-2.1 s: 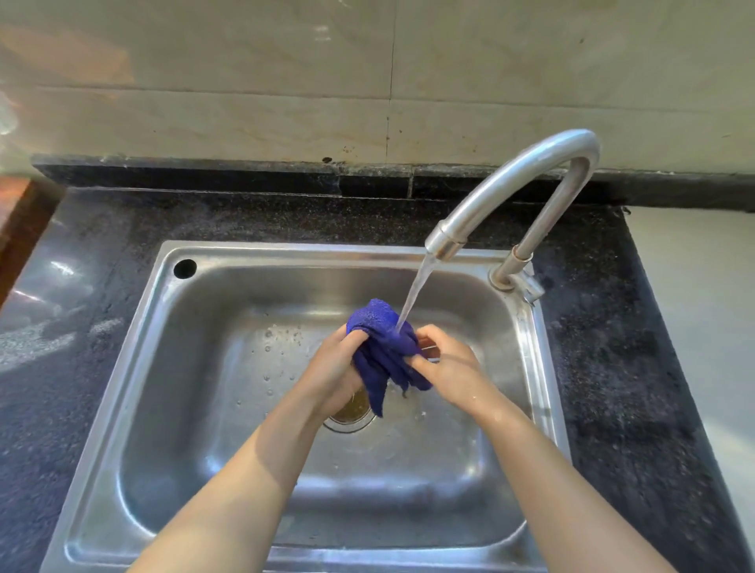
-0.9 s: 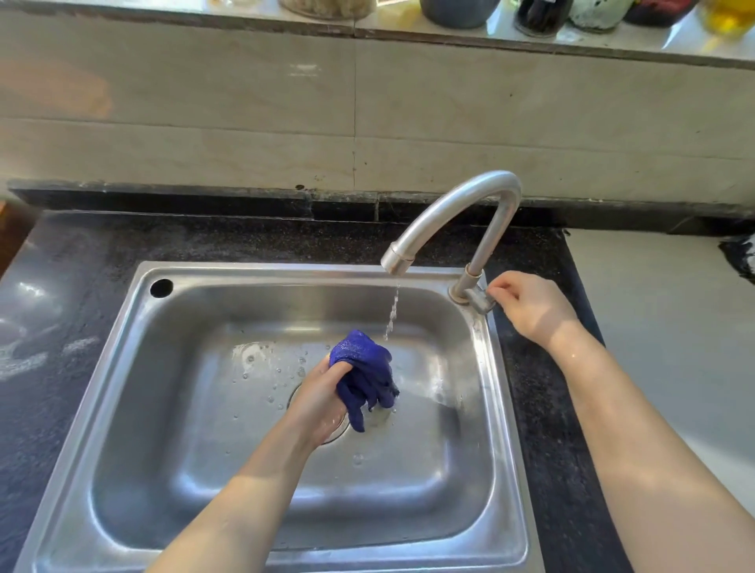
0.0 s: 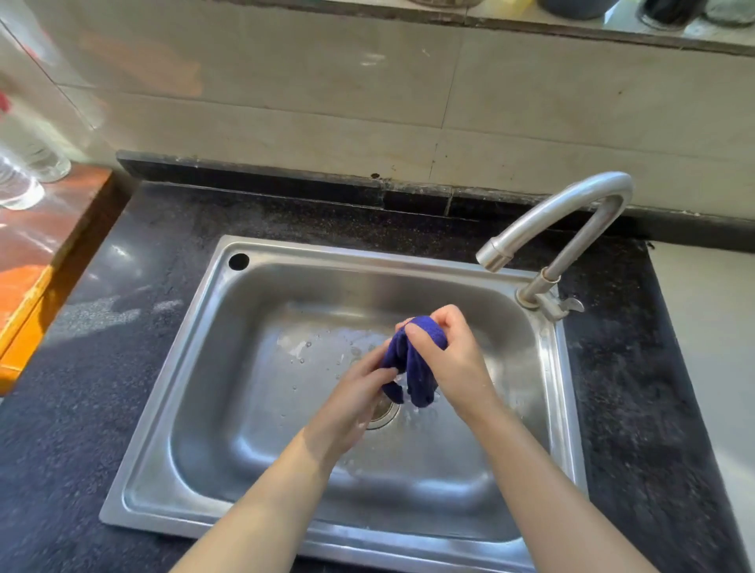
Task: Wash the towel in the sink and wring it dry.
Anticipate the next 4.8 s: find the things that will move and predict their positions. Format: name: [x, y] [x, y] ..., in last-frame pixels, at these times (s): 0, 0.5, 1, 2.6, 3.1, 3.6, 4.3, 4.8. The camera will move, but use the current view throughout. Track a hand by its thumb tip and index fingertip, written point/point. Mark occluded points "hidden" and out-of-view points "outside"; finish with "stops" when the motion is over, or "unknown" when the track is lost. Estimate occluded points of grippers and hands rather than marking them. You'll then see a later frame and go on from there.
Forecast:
blue towel: [415, 357] [432, 392] [421, 371] [448, 388] [423, 406] [444, 359] [448, 396] [438, 436]
left hand: [396, 371]/[413, 351] [420, 391]/[436, 375] [412, 373]/[430, 370] [424, 434]/[444, 431] [421, 388]/[429, 397] [431, 304]/[437, 331] [487, 452]/[462, 458] unknown
right hand: [404, 331]/[422, 333] [458, 352]/[458, 349] [412, 358]/[412, 337] [435, 358]/[422, 355] [392, 395]/[373, 390] [456, 332]/[445, 323] [400, 371]/[384, 379] [410, 398]/[394, 411]

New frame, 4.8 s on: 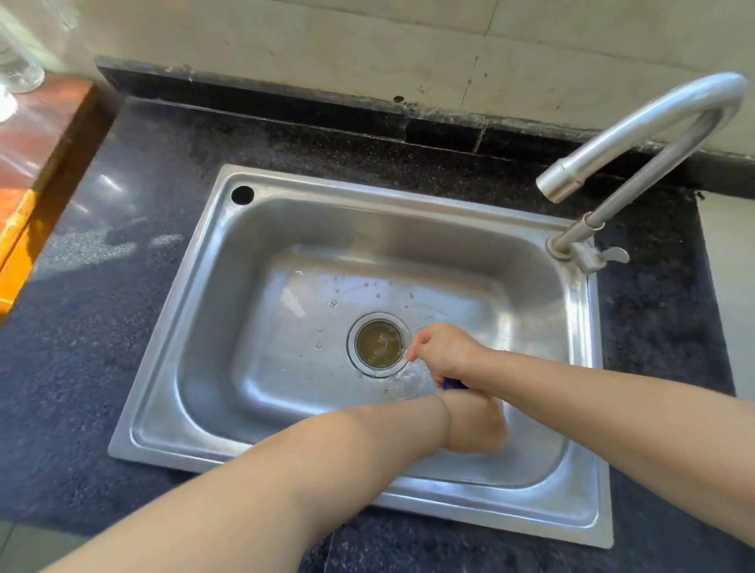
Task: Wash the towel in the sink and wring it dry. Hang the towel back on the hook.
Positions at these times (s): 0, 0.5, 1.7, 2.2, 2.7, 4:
blue towel: [455, 385] [446, 356] outside hidden hidden hidden
right hand: [426, 346]/[410, 358] [419, 289]/[405, 288] unknown

